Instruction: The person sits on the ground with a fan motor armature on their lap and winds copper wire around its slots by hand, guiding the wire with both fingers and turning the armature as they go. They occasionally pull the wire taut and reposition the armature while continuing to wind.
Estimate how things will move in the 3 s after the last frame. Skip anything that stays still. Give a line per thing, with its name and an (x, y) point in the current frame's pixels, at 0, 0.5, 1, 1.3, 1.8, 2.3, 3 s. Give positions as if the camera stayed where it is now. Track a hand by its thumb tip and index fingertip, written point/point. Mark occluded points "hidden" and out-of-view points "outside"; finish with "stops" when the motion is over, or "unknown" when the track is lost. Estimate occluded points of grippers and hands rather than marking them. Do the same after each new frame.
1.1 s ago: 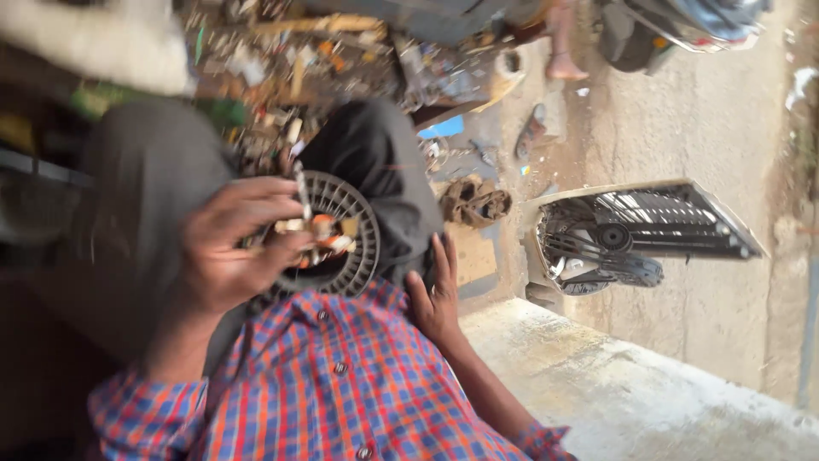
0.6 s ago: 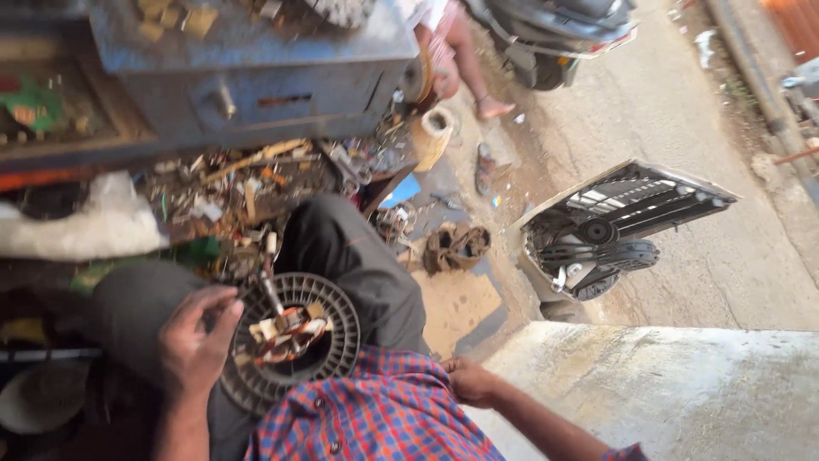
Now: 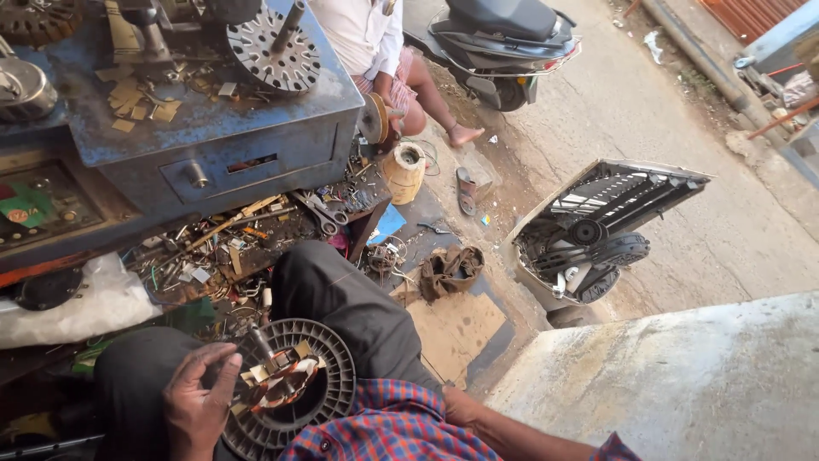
left hand: (241, 347)/(235, 333) (248, 340)/(241, 330) (253, 337)/(246, 324) (252, 338)/(245, 326) (252, 342)/(246, 331) stops
right hand: (419, 396)/(406, 391) (427, 396)/(414, 389) (409, 386)/(396, 378) (429, 394)/(414, 387) (445, 415)/(433, 391) (445, 424)/(436, 395) (450, 424)/(440, 410)

